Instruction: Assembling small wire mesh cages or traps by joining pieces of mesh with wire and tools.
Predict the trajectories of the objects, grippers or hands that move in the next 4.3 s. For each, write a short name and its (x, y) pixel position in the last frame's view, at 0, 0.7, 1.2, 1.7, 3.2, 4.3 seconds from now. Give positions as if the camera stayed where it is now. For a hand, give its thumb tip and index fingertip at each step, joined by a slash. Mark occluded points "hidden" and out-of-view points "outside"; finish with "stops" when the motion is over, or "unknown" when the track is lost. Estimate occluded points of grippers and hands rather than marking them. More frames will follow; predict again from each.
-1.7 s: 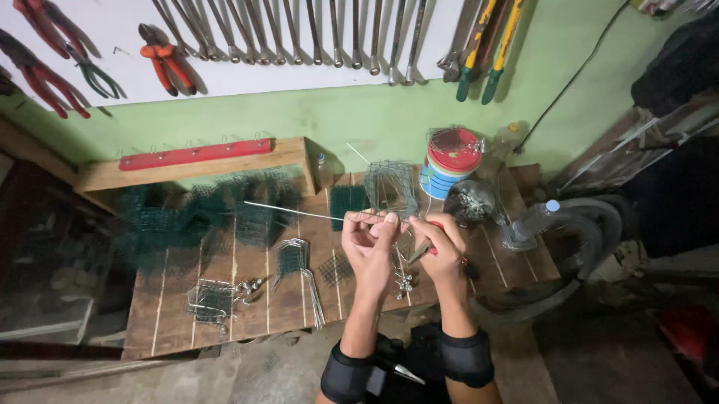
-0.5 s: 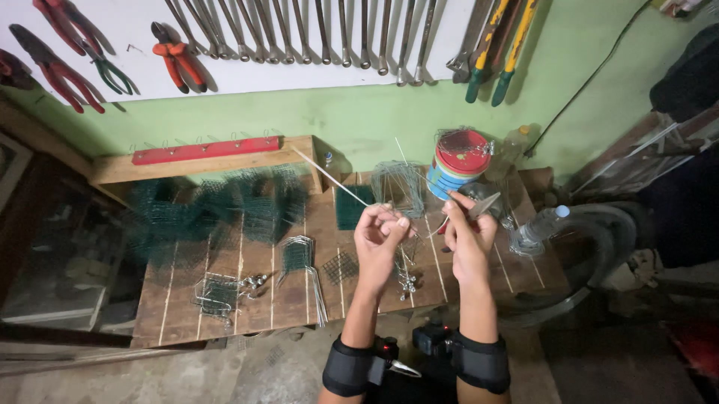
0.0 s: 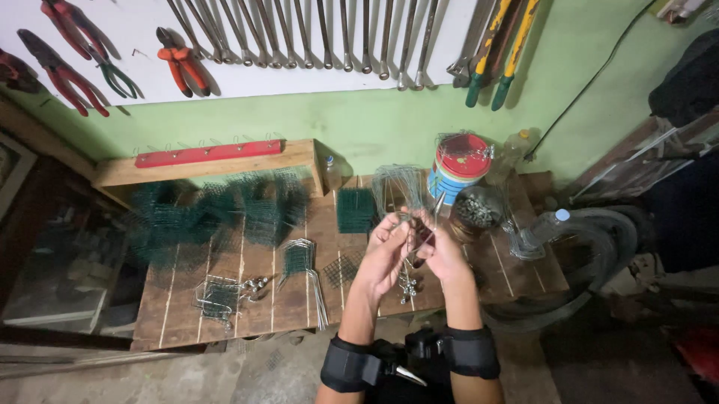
bent silver wire frame: (407, 219) (390, 205) (400, 212) (408, 209) (385, 208) (383, 208)
small green wire mesh piece: (404, 221) (398, 221) (398, 217) (400, 216) (374, 218) (370, 216)
left hand: (404, 226)/(402, 220) (395, 228)/(399, 217) (386, 221)/(397, 213) (394, 228)/(395, 211) (378, 215)/(381, 209) (376, 219)/(372, 206)
right hand: (424, 212)/(410, 212) (424, 208)/(423, 218) (421, 210)/(421, 214) (419, 208)/(419, 211) (403, 216)/(397, 222) (398, 220)/(396, 226)

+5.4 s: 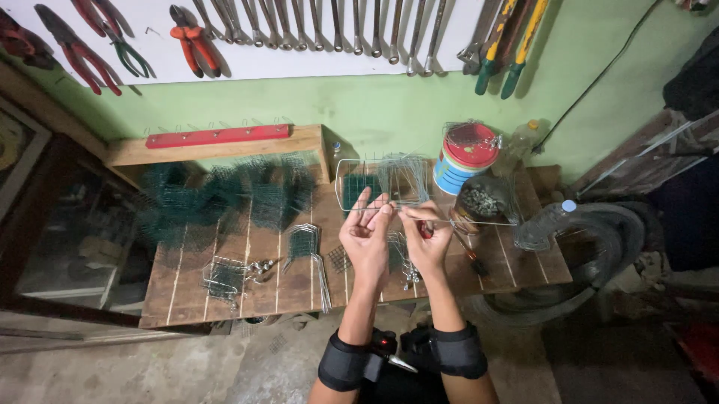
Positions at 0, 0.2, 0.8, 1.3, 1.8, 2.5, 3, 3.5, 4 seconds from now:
bent silver wire frame: (395, 205) (396, 206) (408, 210) (419, 209) (417, 210) (403, 216) stops
small green wire mesh piece: (380, 206) (378, 206) (390, 211) (396, 214) (392, 214) (378, 202) stops
red-handled pliers: (434, 227) (432, 227) (444, 228) (450, 224) (449, 220) (428, 209) (439, 200) (431, 209) (430, 213)
left hand: (387, 208)/(370, 187) (388, 209)/(371, 188) (404, 214)/(390, 193) (413, 219)/(407, 202) (412, 221)/(407, 200) (395, 219)/(385, 194) (400, 221)/(394, 195) stops
right hand: (401, 215)/(405, 211) (402, 216)/(407, 209) (417, 216)/(414, 211) (426, 215)/(428, 215) (429, 215)/(432, 213) (418, 216)/(425, 200) (418, 224)/(428, 198) (412, 222)/(427, 207) (412, 221)/(428, 208)

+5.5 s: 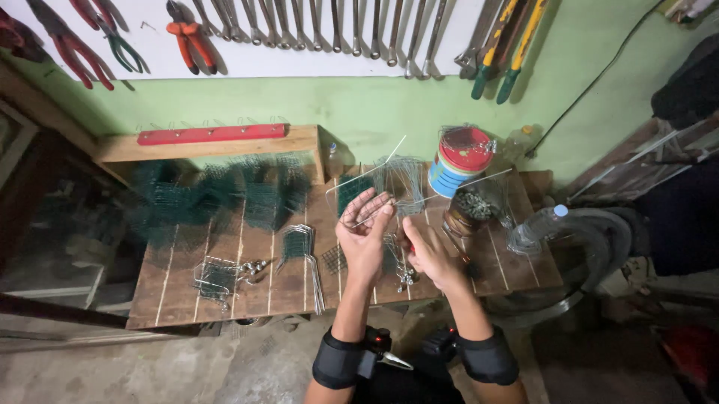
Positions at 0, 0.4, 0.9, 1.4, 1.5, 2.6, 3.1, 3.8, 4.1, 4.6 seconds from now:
bent silver wire frame: (395, 202) (407, 204) (422, 206) (422, 210) (423, 210) (423, 209) (428, 220) (430, 211) (427, 205) (420, 202)
small green wire mesh piece: (368, 204) (387, 206) (399, 193) (398, 191) (400, 191) (403, 197) (405, 212) (406, 195) (401, 186) (398, 178)
red-handled pliers: (411, 240) (441, 217) (455, 218) (461, 221) (462, 221) (427, 225) (421, 217) (419, 229) (418, 225) (427, 225)
left hand: (387, 209)/(373, 190) (399, 212)/(379, 183) (375, 213)/(377, 194) (383, 217)/(379, 205) (385, 218)/(379, 206) (398, 225)/(392, 194) (396, 231)/(398, 205) (405, 225)/(397, 195) (406, 219)/(395, 192) (401, 220)/(391, 197)
right hand: (409, 222)/(403, 242) (422, 207)/(419, 214) (441, 203)/(438, 212) (441, 209)/(439, 222) (440, 209)/(440, 225) (415, 226)/(424, 216) (406, 235)/(416, 211) (414, 228)/(417, 227) (418, 224)/(416, 223) (416, 225)/(419, 212)

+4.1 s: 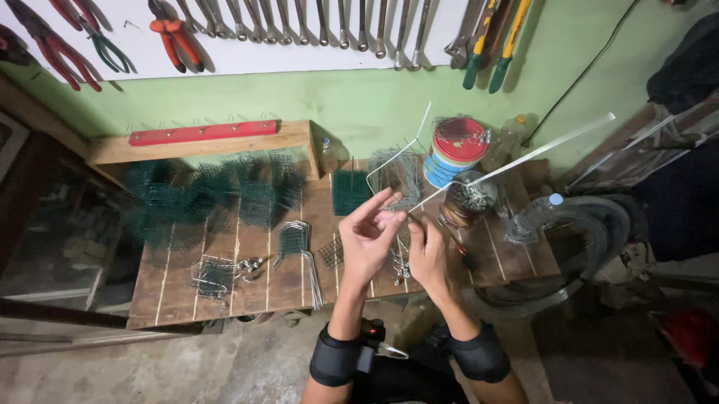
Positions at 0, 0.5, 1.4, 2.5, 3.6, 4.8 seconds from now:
bent silver wire frame: (422, 202) (415, 199) (415, 204) (422, 207) (403, 197) (408, 206)
small green wire mesh piece: (395, 183) (392, 175) (388, 184) (393, 195) (380, 185) (386, 184)
red-handled pliers: (413, 222) (423, 221) (412, 227) (413, 226) (426, 227) (444, 222)
left hand: (400, 217)/(389, 189) (396, 218)/(386, 194) (396, 222)/(385, 197) (399, 222)/(390, 200) (382, 213)/(372, 192) (393, 216)/(382, 188)
right hand: (413, 221)/(411, 220) (412, 222)/(414, 209) (414, 231)/(408, 229) (410, 222)/(403, 217) (414, 215)/(412, 218) (428, 210)/(420, 211)

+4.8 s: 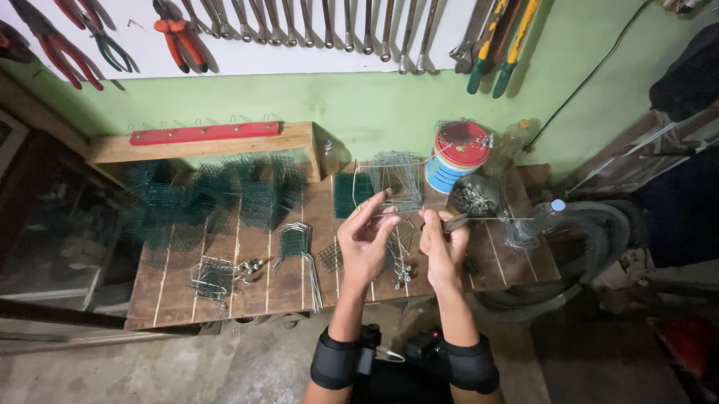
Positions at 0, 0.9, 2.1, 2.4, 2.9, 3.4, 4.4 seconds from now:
bent silver wire frame: (411, 210) (405, 202) (410, 211) (420, 222) (414, 216) (411, 200) (408, 209)
small green wire mesh piece: (389, 187) (380, 182) (385, 189) (393, 199) (387, 196) (389, 212) (380, 193)
red-handled pliers: (447, 226) (399, 227) (408, 225) (420, 216) (414, 224) (403, 230) (423, 233)
left hand: (396, 220)/(385, 191) (388, 211)/(385, 190) (392, 222)/(388, 199) (398, 228)/(397, 204) (398, 225)/(394, 200) (392, 226)/(399, 218) (394, 219)/(385, 195)
right hand: (431, 213)/(422, 215) (410, 222)/(397, 232) (407, 223)/(402, 221) (408, 228)/(418, 208) (410, 222)/(408, 211) (407, 226)/(392, 241) (399, 238)/(411, 219)

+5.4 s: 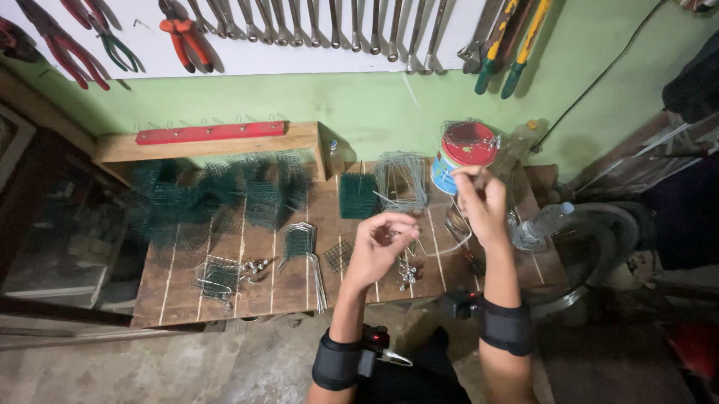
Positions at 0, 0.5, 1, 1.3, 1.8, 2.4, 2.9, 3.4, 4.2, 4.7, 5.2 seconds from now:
bent silver wire frame: (433, 238) (385, 204) (380, 203) (381, 201) (384, 205) stops
small green wire mesh piece: (416, 232) (394, 195) (385, 185) (390, 181) (389, 189) (385, 188) (387, 192) (389, 200) (393, 192) stops
red-handled pliers: (476, 191) (425, 230) (412, 233) (413, 235) (421, 232) (428, 222) (439, 224) (445, 230) (447, 210) (443, 216) (432, 219)
left hand: (413, 235)/(414, 223) (390, 214)/(383, 194) (382, 216)/(347, 221) (389, 212)/(366, 211) (393, 216)/(370, 194) (395, 217)/(370, 218) (396, 218)/(373, 215) (399, 222)/(373, 217) (397, 216)/(383, 206) (401, 216)/(386, 186) (400, 217)/(384, 188)
right hand: (459, 178)/(455, 180) (412, 217)/(412, 207) (408, 216)/(404, 207) (408, 215)/(408, 207) (407, 217)/(409, 209) (410, 216)/(415, 205) (408, 219)/(420, 214) (411, 225)/(421, 220) (417, 217)/(424, 221) (419, 217)/(422, 220) (420, 219)/(429, 207)

